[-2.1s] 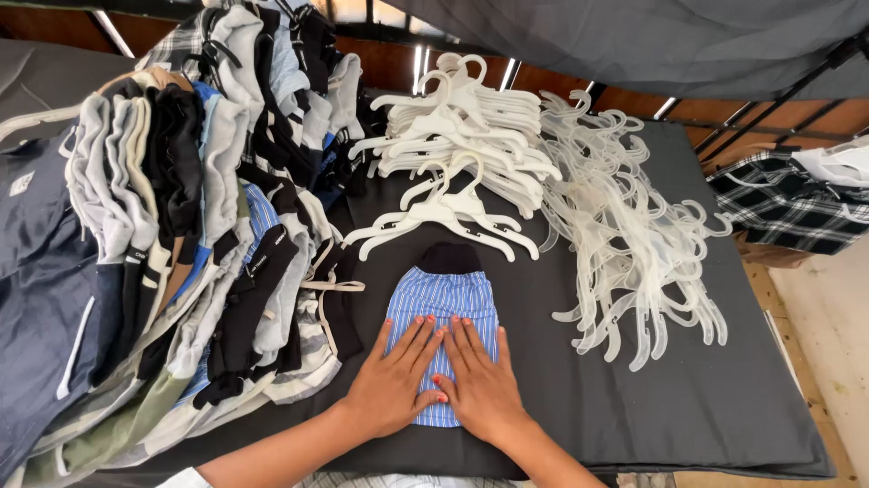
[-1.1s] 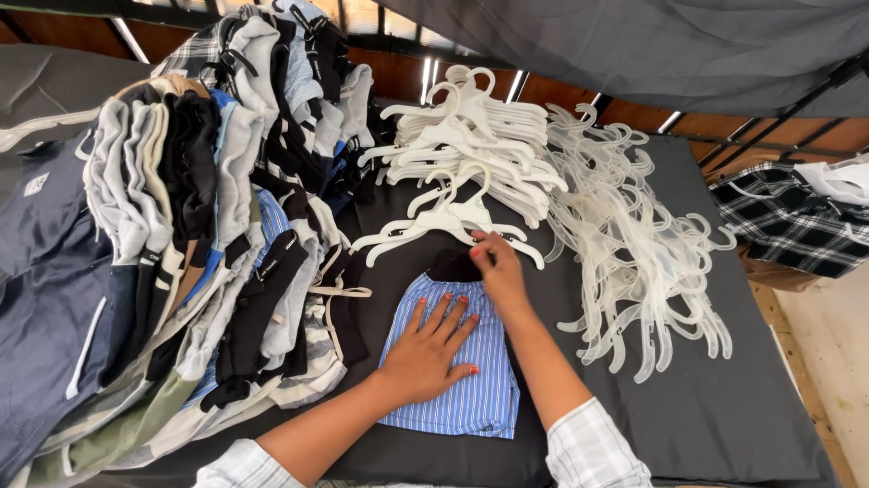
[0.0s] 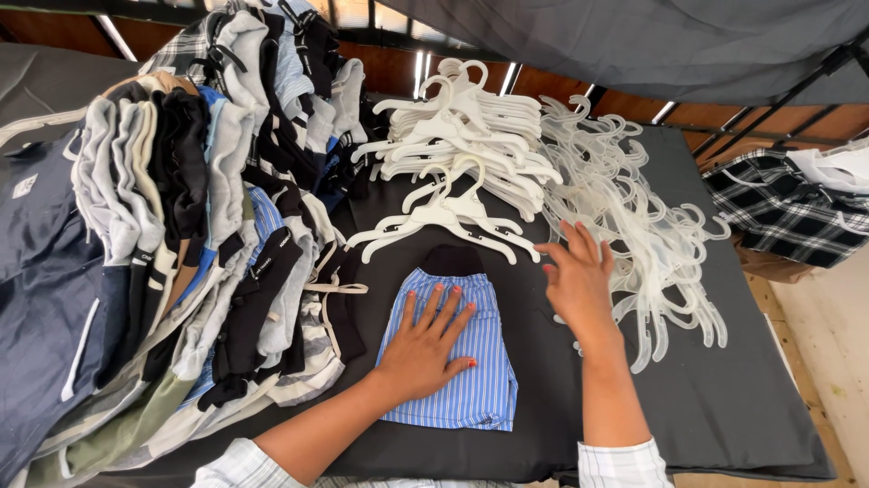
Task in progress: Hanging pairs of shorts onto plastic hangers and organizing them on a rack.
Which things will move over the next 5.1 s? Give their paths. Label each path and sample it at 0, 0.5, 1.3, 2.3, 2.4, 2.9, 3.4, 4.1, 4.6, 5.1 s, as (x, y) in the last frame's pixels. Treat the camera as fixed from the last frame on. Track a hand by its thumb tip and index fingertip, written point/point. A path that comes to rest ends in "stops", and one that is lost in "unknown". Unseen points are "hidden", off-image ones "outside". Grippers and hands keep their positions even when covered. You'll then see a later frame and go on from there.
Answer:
blue striped shorts with black waistband: (448, 344) (446, 341) (452, 348) (480, 315) (460, 328) (450, 325) (451, 337) (450, 344) (451, 353) (459, 342)
left hand: (476, 362)/(473, 305) (459, 369)/(443, 305) (434, 405)/(431, 346) (448, 296)/(435, 290) (417, 299)/(407, 269) (442, 322)/(445, 281) (453, 379)/(440, 319) (459, 344)/(446, 288) (452, 383)/(445, 327) (444, 392)/(461, 347)
right hand: (553, 271)/(538, 252) (443, 320)/(448, 278) (476, 353)/(504, 309) (458, 416)/(447, 387) (435, 440)/(422, 404) (439, 301)/(448, 267) (442, 346)/(450, 302) (447, 313)/(452, 276) (448, 364)/(453, 320) (487, 339)/(509, 302)

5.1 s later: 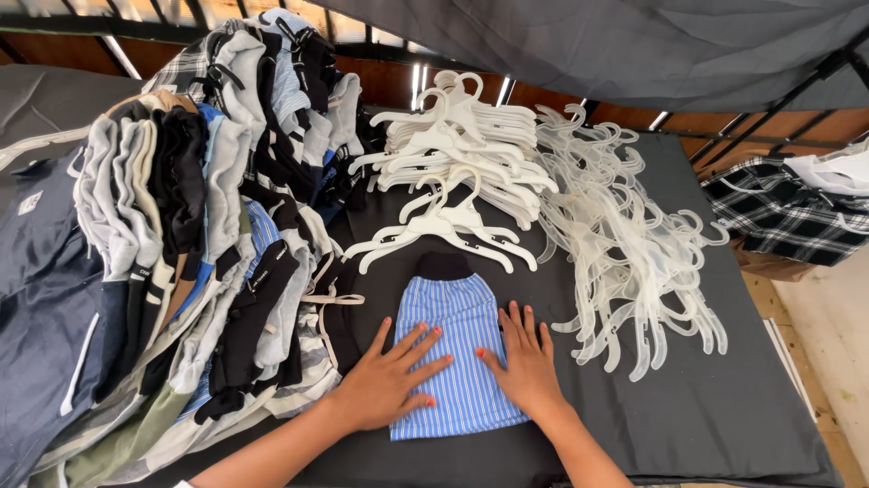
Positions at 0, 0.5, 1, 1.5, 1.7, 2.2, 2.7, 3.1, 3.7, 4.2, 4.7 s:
blue striped shorts with black waistband: (452, 352) (448, 347) (446, 346) (435, 337) (439, 345) (448, 343) (445, 344) (445, 344) (441, 348) stops
white plastic hanger: (463, 216) (463, 216) (463, 216) (463, 216) (463, 216) (463, 216) (463, 216) (463, 216) (463, 216) (455, 219) (471, 195)
left hand: (436, 403)/(453, 356) (463, 301)/(461, 286) (442, 279)/(438, 268) (396, 273)/(386, 254) (373, 286)/(367, 249) (468, 354)/(465, 298) stops
right hand: (480, 348)/(502, 311) (481, 313)/(488, 298) (469, 306)/(461, 294) (470, 351)/(470, 309) (482, 356)/(481, 313) (559, 314)/(569, 313) (584, 291)/(583, 297) (559, 278)/(559, 285) (415, 164)/(420, 133) (443, 248)/(444, 227) (477, 215)/(487, 191)

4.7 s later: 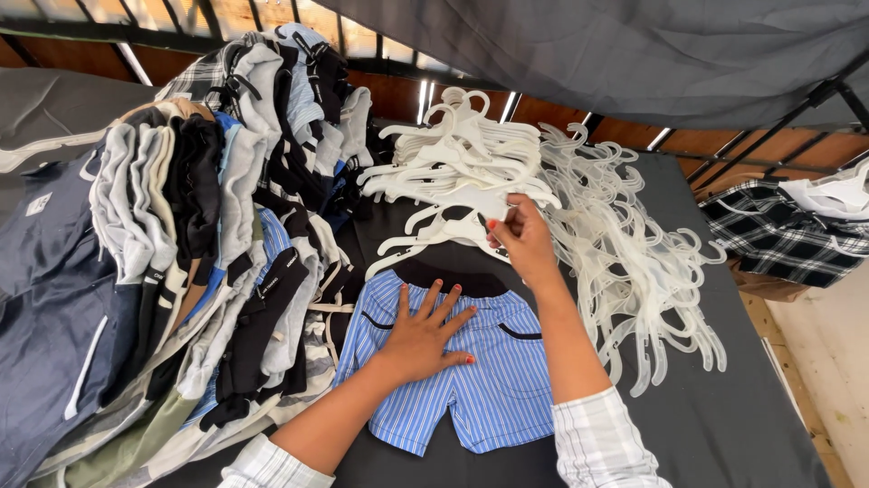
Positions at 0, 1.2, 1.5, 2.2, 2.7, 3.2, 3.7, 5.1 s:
blue striped shorts with black waistband: (449, 355) (466, 357) (464, 356) (465, 357) (465, 357) (466, 356) (466, 365) (478, 353)
white plastic hanger: (486, 203) (487, 273) (483, 274) (509, 200) (476, 281) (434, 281) (589, 212) (552, 274)
left hand: (477, 358)/(472, 309) (430, 283)/(430, 260) (428, 283)/(432, 263) (427, 285)/(431, 267) (425, 289)/(429, 236) (422, 285)/(433, 269) (437, 298)/(446, 310) (422, 290)/(427, 294)
right hand: (491, 223)/(501, 200) (516, 255)/(521, 244) (528, 267)/(515, 265) (559, 211)/(559, 210) (487, 264)/(497, 260) (425, 289)/(426, 290) (592, 224)/(593, 220) (566, 275)/(568, 272)

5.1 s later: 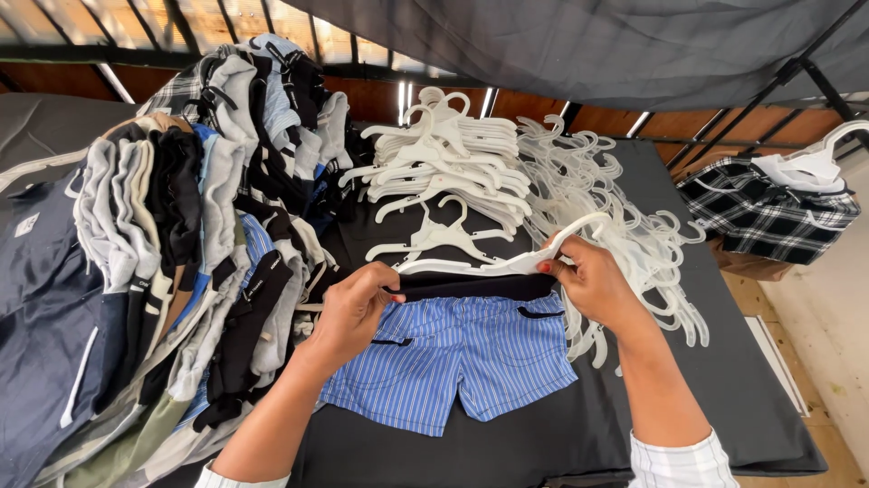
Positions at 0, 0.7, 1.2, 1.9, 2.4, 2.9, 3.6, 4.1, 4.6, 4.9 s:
blue striped shorts with black waistband: (455, 346) (463, 344) (465, 344) (466, 316) (444, 268) (446, 266) (501, 223) (543, 259) (601, 265) (636, 288)
white plastic hanger: (523, 264) (521, 273) (493, 274) (488, 248) (446, 182) (448, 176) (568, 137) (565, 191) (657, 179) (698, 212)
left hand: (396, 287)/(401, 290) (396, 290)/(392, 288) (428, 286)/(423, 280) (439, 279)/(429, 218) (368, 232)/(365, 221) (384, 224)/(384, 207) (374, 239)/(376, 222) (457, 240)/(466, 222) (545, 236)/(551, 242) (582, 254)/(588, 263)
right hand: (538, 265)/(540, 261) (542, 273)/(540, 270) (505, 276)/(508, 272) (494, 245)/(498, 239) (535, 250)/(530, 217) (544, 232)/(539, 191) (624, 189)/(622, 188) (638, 227)/(632, 226) (682, 255)/(731, 220) (781, 257)/(783, 246)

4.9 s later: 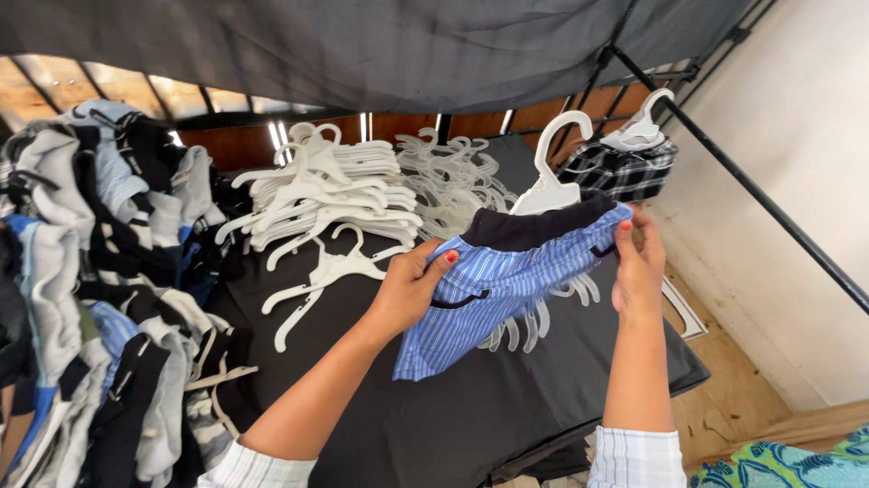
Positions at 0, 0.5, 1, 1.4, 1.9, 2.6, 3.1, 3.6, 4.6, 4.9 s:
blue striped shorts with black waistband: (516, 271) (568, 289) (658, 225) (697, 247) (686, 262) (697, 266) (667, 258) (685, 243) stops
white plastic hanger: (546, 194) (599, 204) (727, 170) (756, 224) (746, 228) (739, 209) (713, 218) (722, 212) stops
translucent plastic hanger: hidden hidden hidden hidden hidden hidden hidden hidden (593, 234) (680, 286)
left hand: (458, 253)/(467, 259) (504, 246)/(502, 245) (574, 207)/(571, 208) (641, 205)/(650, 200) (590, 279)/(602, 274) (583, 364)/(598, 370) (581, 367)/(590, 366) (576, 360)/(588, 360) (586, 389)/(582, 390) (586, 387)/(579, 392)
right hand: (626, 217)/(628, 207) (672, 253)/(664, 250) (749, 255)/(734, 246) (762, 299)/(758, 288) (764, 311)/(770, 318) (790, 278)/(811, 284) (734, 280)/(735, 301) (657, 250)/(654, 248) (624, 303)/(619, 270) (697, 347)/(705, 325)

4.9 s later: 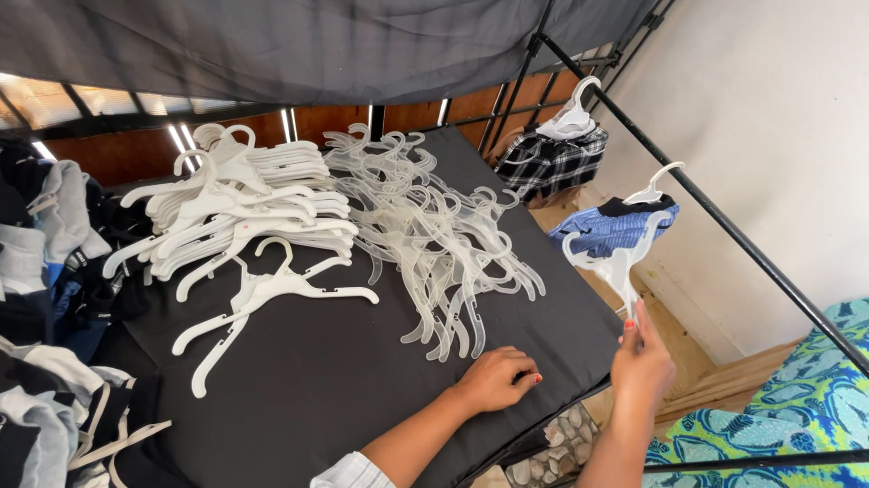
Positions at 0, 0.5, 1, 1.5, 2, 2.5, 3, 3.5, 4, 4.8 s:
blue striped shorts with black waistband: (615, 228) (605, 221) (570, 179) (582, 195) (556, 173) (552, 159) (560, 171) stops
white plastic hanger: (645, 195) (636, 182) (608, 153) (619, 157) (585, 124) (579, 110) (577, 123) (577, 123) (577, 123) hidden
translucent plastic hanger: (615, 268) (604, 212) (597, 169) (603, 162) (569, 118) (576, 113) (603, 158) (476, 240) hidden hidden
left hand: (538, 376)/(532, 381) (536, 377)/(529, 382) (534, 374)/(529, 379) (536, 373)/(530, 377) (534, 370)/(530, 374) (534, 369)/(528, 373) (536, 369)/(533, 371) (498, 365)/(496, 371) (360, 364)/(361, 366) outside
right hand: (634, 325)/(639, 303) (616, 250)/(620, 237) (616, 207)/(616, 195) (621, 197)/(620, 185) (586, 152)/(587, 140) (591, 152)/(601, 136) (595, 209)/(589, 206) (491, 270)/(489, 259) (405, 291)/(400, 276) (328, 317)/(317, 322)

